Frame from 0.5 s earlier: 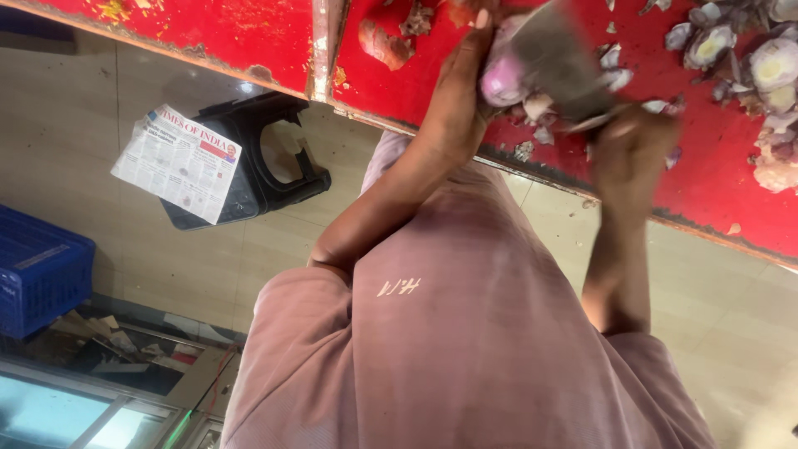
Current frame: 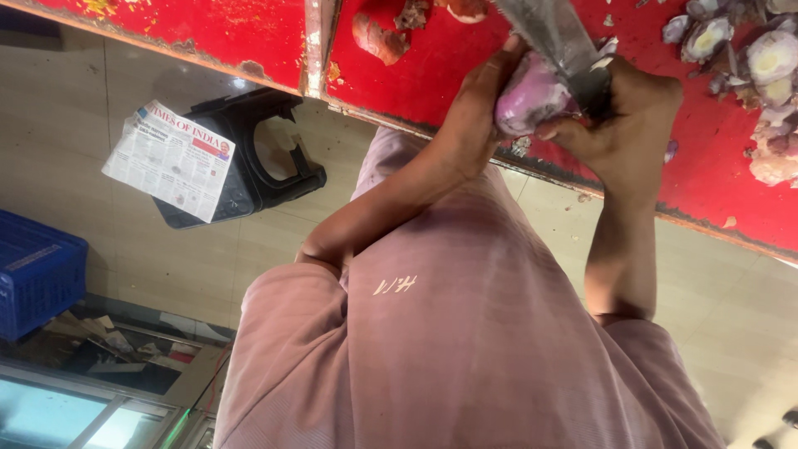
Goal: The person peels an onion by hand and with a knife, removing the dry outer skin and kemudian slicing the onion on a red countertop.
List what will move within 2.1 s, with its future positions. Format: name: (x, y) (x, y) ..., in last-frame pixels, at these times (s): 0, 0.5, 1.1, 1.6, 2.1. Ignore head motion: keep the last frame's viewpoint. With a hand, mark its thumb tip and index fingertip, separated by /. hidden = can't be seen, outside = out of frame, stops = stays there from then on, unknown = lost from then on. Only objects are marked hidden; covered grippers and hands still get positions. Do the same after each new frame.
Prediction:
peeled red onion: (530, 95) (509, 53) (301, 17) stops
wide-bladed knife: (561, 47) (456, 78) (372, 70) (522, 79) (612, 87)
loose onion peel scraps: (597, 83) (597, 83) (597, 83) (602, 82) (647, 81)
left hand: (510, 41)/(561, 48) (471, 41)/(509, 47) (293, 13)/outside (295, 18)/outside (292, 21)/outside
right hand: (533, 135)/(590, 106) (529, 114)/(533, 141) (388, 93)/(405, 100) (509, 81)/(509, 92) (608, 115)/(616, 127)

